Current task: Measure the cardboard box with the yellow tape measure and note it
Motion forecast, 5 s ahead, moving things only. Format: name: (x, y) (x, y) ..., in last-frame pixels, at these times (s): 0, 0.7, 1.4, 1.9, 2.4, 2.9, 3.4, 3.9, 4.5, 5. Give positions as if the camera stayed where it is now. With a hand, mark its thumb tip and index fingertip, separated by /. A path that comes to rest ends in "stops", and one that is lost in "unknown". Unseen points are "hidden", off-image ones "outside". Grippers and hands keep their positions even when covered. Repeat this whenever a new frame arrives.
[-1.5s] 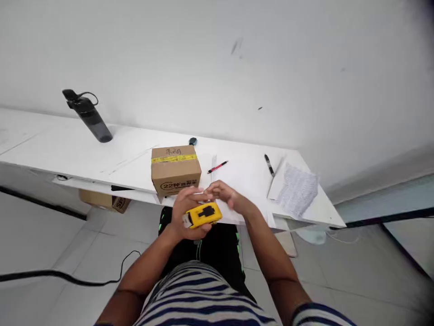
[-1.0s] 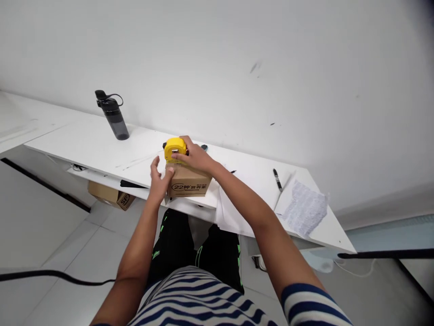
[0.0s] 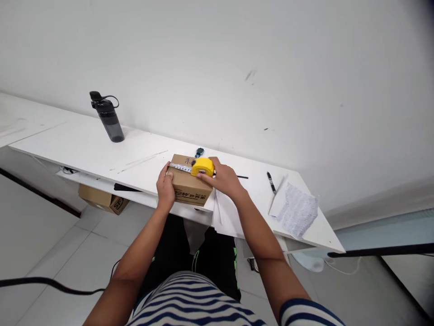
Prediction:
small cardboard box with yellow tape: (191, 181) (190, 183) (194, 179) (194, 179) (188, 178) (180, 179) (181, 182) (183, 176) stops
yellow tape measure: (203, 168) (193, 148) (212, 178) (214, 185) (194, 143) (183, 153) (165, 158) (200, 158) (213, 161) (217, 167)
left hand: (170, 173)/(170, 162) (179, 158)/(180, 149) (179, 160)/(185, 158) (178, 159)/(184, 158) (167, 162)/(173, 160) (158, 174)/(150, 165) (169, 174)/(163, 164) (167, 170)/(164, 158) (167, 168)/(167, 156) (167, 167)/(167, 156)
right hand: (198, 174)/(206, 164) (188, 151)/(197, 148) (206, 183)/(218, 181) (207, 189)/(220, 188) (192, 149)/(199, 145) (178, 156)/(182, 148) (165, 164)/(163, 146) (199, 167)/(198, 151) (213, 170)/(215, 149) (217, 175)/(217, 158)

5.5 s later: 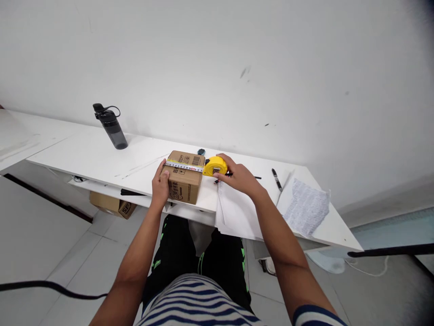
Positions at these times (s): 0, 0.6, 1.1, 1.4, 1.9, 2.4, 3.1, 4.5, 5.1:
small cardboard box with yellow tape: (184, 177) (184, 178) (185, 177) (183, 177) (184, 176) (184, 176) (193, 168) stops
yellow tape measure: (216, 167) (214, 165) (218, 169) (217, 163) (219, 172) (214, 167) (182, 171) (224, 212) (224, 211)
red pen: (217, 181) (217, 181) (217, 181) (217, 181) (217, 181) (217, 181) (217, 181) (237, 189) (237, 188)
left hand: (166, 171)/(165, 160) (166, 170)/(166, 160) (166, 169)/(166, 159) (165, 170)/(165, 160) (166, 169)/(166, 159) (166, 169)/(166, 159) (180, 182)/(159, 157) (228, 218)/(223, 207) (227, 218)/(224, 207)
right hand: (215, 174)/(214, 157) (215, 172)/(215, 155) (216, 178)/(220, 161) (217, 171)/(218, 154) (219, 179)/(223, 164) (214, 176)/(215, 158) (185, 185)/(186, 158) (222, 186)/(226, 195) (222, 187)/(225, 196)

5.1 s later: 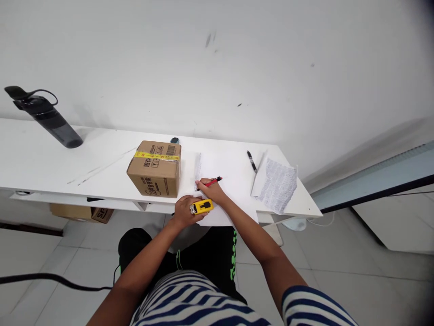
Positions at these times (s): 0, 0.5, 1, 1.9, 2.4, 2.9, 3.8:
small cardboard box with yellow tape: (155, 168) (155, 168) (155, 168) (155, 168) (155, 168) (158, 180) (156, 185)
yellow tape measure: (202, 206) (203, 207) (202, 206) (197, 217) (141, 152) (160, 158) (137, 143)
left hand: (206, 213)/(201, 202) (207, 214)/(201, 202) (205, 212)/(201, 199) (201, 223)/(196, 205) (112, 175)/(93, 157) (133, 169)/(134, 157) (129, 166)/(111, 157)
right hand: (197, 182)/(201, 190) (198, 181)/(203, 190) (199, 181)/(203, 190) (212, 177)/(209, 166) (133, 164)/(144, 140) (156, 168)/(163, 152) (128, 150)/(141, 132)

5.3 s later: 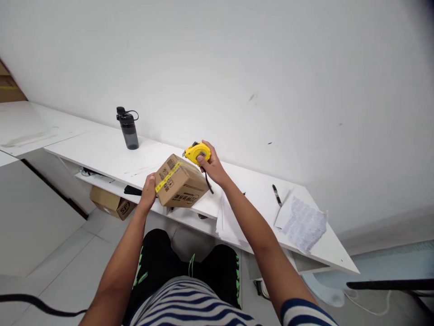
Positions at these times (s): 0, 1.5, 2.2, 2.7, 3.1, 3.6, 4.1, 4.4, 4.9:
small cardboard box with yellow tape: (180, 182) hidden (196, 177) (197, 181) (196, 178) stops
yellow tape measure: (197, 153) (186, 152) (187, 155) (188, 158) (222, 165) stops
right hand: (199, 155)/(202, 140) (179, 154)/(190, 150) (181, 157)/(190, 152) (182, 163)/(192, 156) (215, 170)/(225, 164) (219, 170)/(230, 167) stops

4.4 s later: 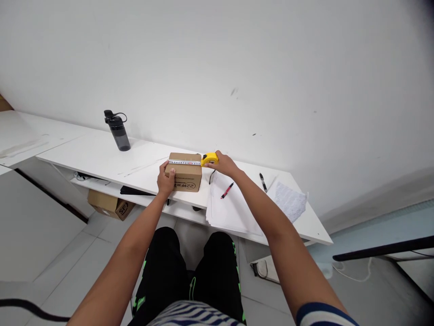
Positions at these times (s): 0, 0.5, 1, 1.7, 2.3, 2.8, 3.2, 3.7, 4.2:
right hand: (205, 165)/(215, 160) (205, 165)/(215, 161) (205, 165)/(215, 161) (205, 165)/(216, 161) (205, 164)/(215, 160) (204, 163)/(211, 157) (204, 160)/(209, 152) (204, 162)/(211, 154) (205, 162)/(212, 156)

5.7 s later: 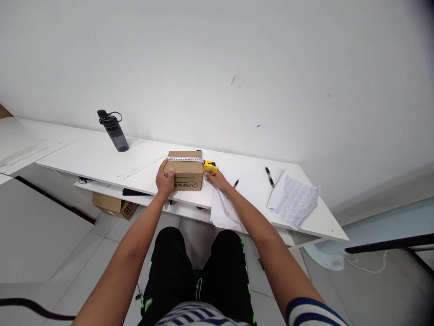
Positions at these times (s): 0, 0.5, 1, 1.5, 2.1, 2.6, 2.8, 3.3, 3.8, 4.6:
yellow tape measure: (210, 168) (210, 168) (210, 169) (212, 164) (202, 154) (186, 155) stops
right hand: (204, 172)/(207, 169) (204, 173)/(206, 169) (204, 173)/(206, 169) (207, 167)/(211, 164) (199, 160)/(203, 149) (186, 161)/(187, 148) (194, 159)/(186, 152) (220, 203)/(214, 197) (213, 261)/(217, 248) (217, 256)/(220, 248)

